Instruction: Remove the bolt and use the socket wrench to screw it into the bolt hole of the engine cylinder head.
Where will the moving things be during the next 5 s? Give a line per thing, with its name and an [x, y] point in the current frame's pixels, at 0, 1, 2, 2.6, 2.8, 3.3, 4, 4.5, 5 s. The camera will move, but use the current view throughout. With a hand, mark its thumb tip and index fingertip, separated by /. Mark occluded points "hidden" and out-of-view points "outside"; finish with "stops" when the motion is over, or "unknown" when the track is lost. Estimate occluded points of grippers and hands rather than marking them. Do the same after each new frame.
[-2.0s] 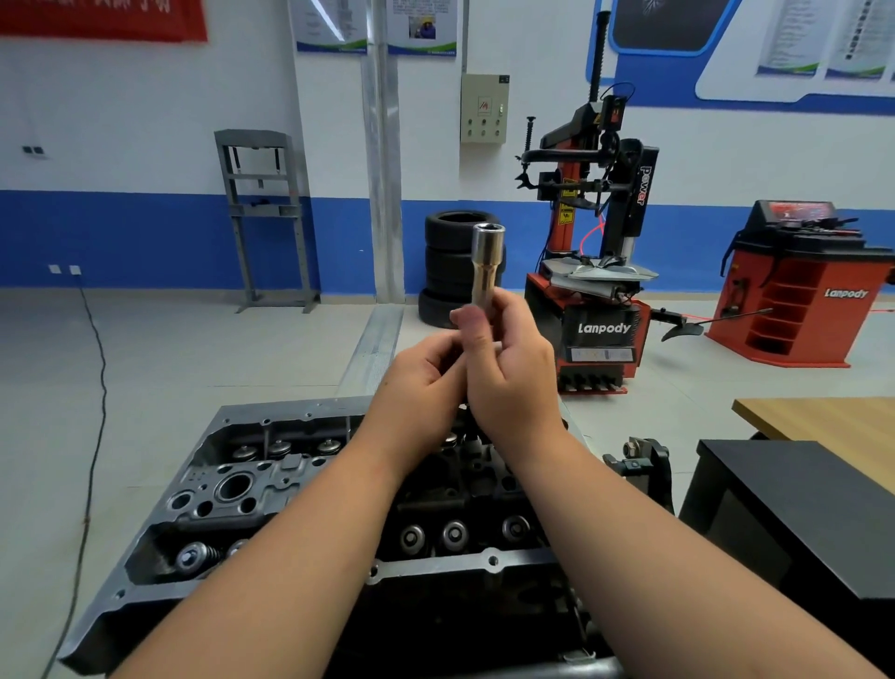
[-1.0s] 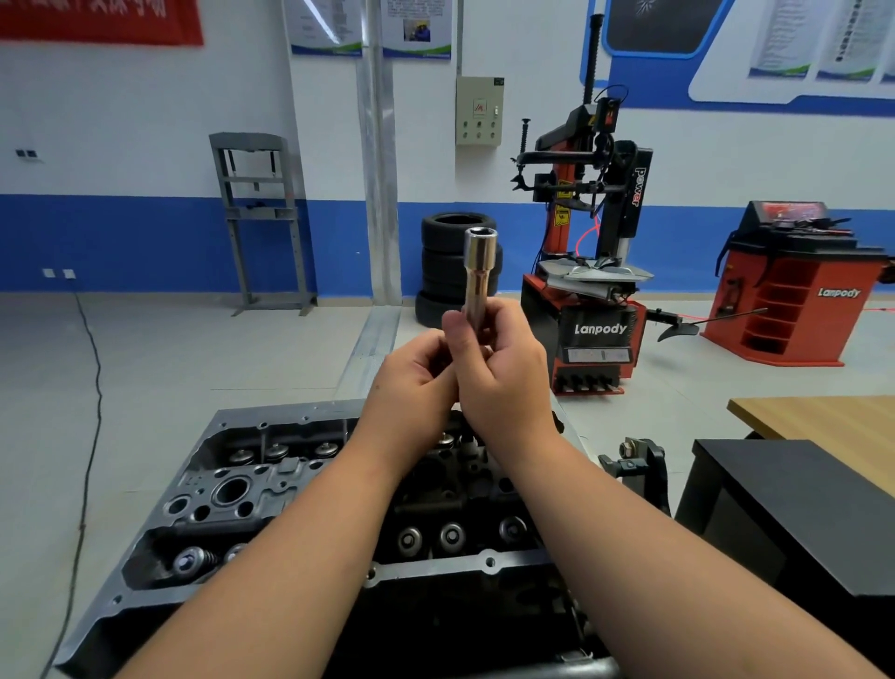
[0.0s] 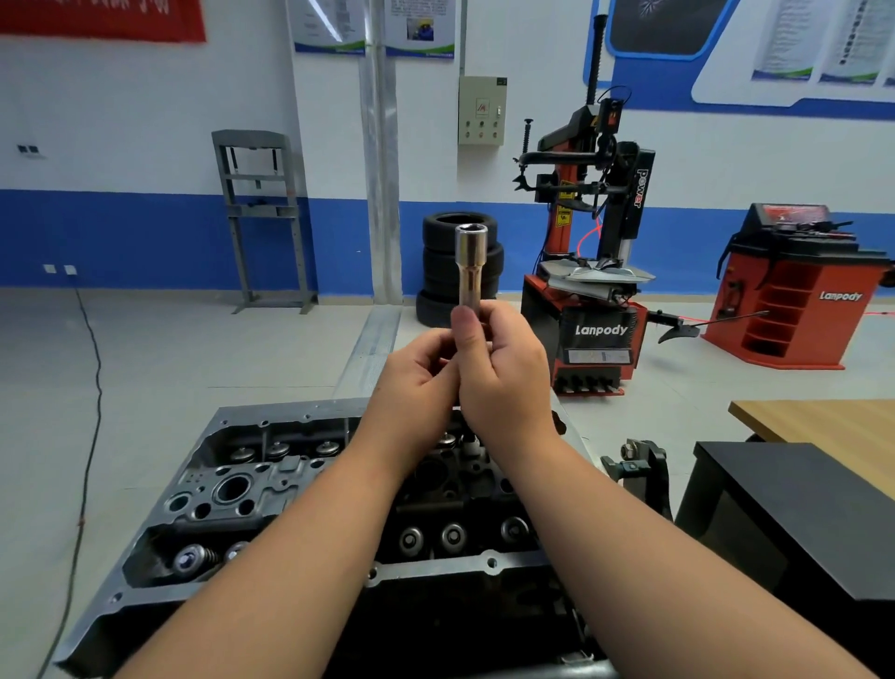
chrome socket wrench extension bar: [468, 298] [475, 297] [473, 296] [471, 294] [484, 295] [488, 296] [476, 294] stops
left hand: [476, 337]/[493, 341] [479, 341]/[482, 352] [481, 340]/[486, 353] [474, 331]/[491, 342] [482, 335]/[504, 340] [491, 339]/[505, 348] [483, 342]/[480, 355] [487, 341]/[493, 353] [483, 341]/[486, 349]
right hand: [459, 309]/[452, 320] [462, 305]/[454, 323] [466, 305]/[454, 317] [472, 305]/[454, 317] [465, 304]/[463, 305] [460, 305]/[467, 302] [463, 309]/[458, 315] [468, 308]/[463, 318] [465, 309]/[465, 312]

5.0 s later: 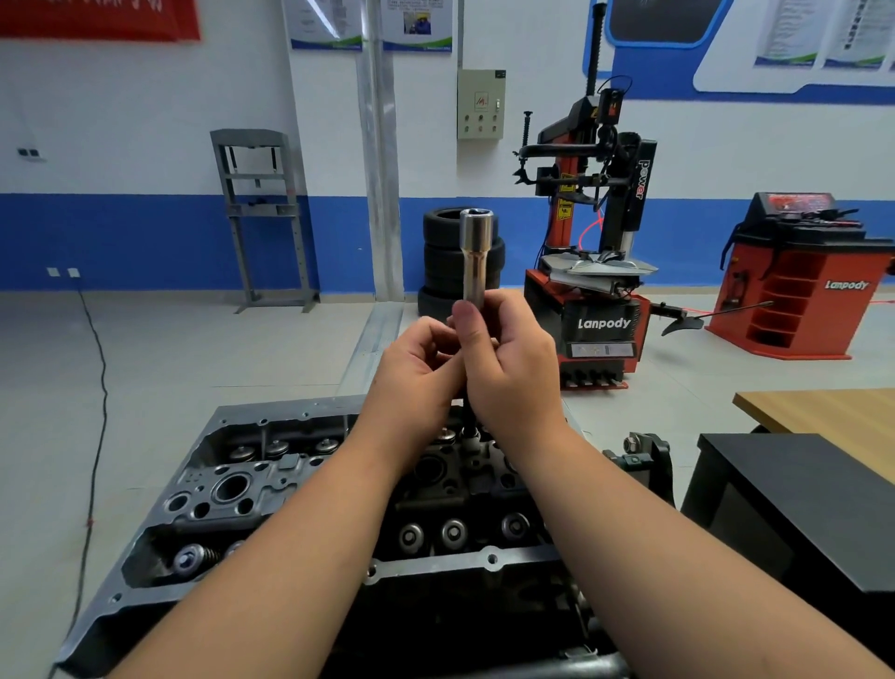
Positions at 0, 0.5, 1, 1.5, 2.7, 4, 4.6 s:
left hand: [481, 335]/[483, 343] [482, 334]/[497, 337] [477, 326]/[488, 334] [471, 329]/[491, 337] [483, 341]/[485, 340] [471, 323]/[502, 340] [478, 334]/[496, 337]

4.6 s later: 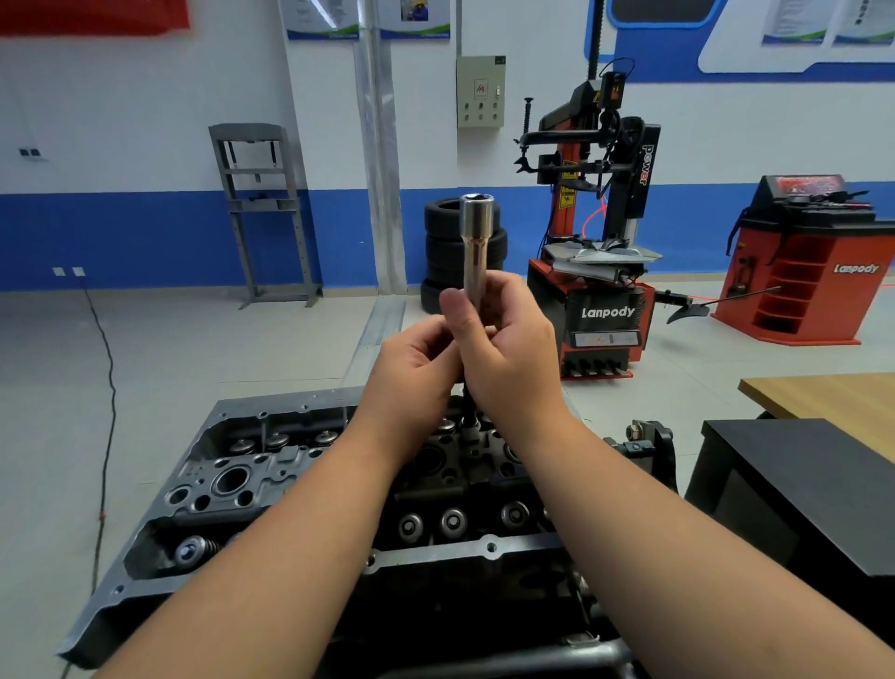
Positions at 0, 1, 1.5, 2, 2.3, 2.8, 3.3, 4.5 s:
left hand: [475, 322]/[493, 326] [475, 318]/[486, 322] [477, 325]/[484, 328] [476, 321]/[483, 325] [477, 326]/[485, 323] [479, 322]/[485, 331] [477, 324]/[473, 339] [463, 310]/[498, 334]
right hand: [451, 288]/[458, 292] [456, 284]/[462, 285] [451, 290]/[464, 293] [461, 286]/[463, 293] [453, 287]/[455, 294] [452, 288]/[461, 295] [454, 288]/[460, 301] [472, 283]/[451, 298]

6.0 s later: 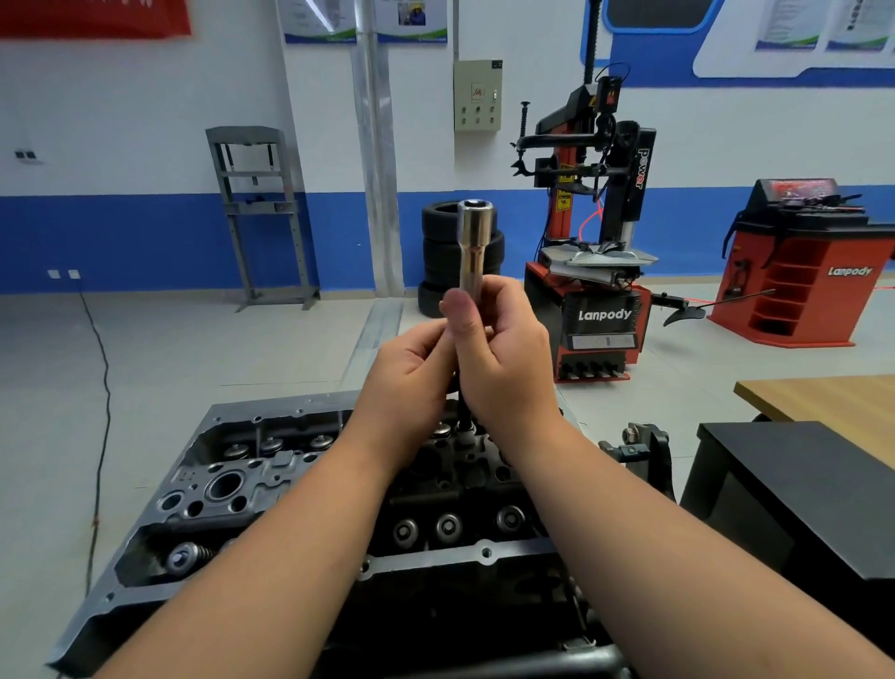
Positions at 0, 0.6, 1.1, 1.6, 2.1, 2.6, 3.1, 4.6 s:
left hand: [467, 306]/[499, 329] [475, 324]/[481, 337] [471, 326]/[475, 334] [473, 323]/[484, 335] [475, 323]/[473, 336] [471, 324]/[483, 330] [474, 325]/[474, 336] [467, 316]/[490, 331]

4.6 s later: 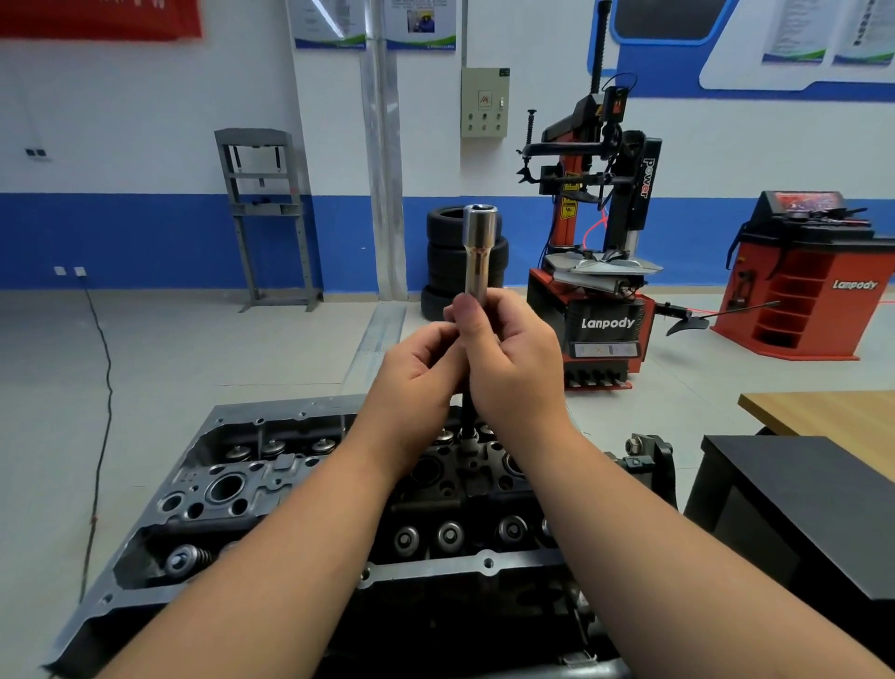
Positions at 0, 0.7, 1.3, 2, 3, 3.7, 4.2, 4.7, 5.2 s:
left hand: [472, 323]/[496, 339] [471, 322]/[500, 330] [478, 327]/[488, 330] [468, 321]/[500, 330] [465, 319]/[499, 332] [479, 334]/[487, 331] [471, 326]/[488, 329] [474, 326]/[490, 328] [480, 341]/[483, 339]
right hand: [458, 294]/[452, 310] [466, 292]/[450, 303] [453, 295]/[462, 299] [462, 296]/[447, 310] [467, 293]/[446, 303] [453, 298]/[465, 301] [457, 297]/[470, 298] [461, 293]/[465, 297] [450, 302]/[458, 308]

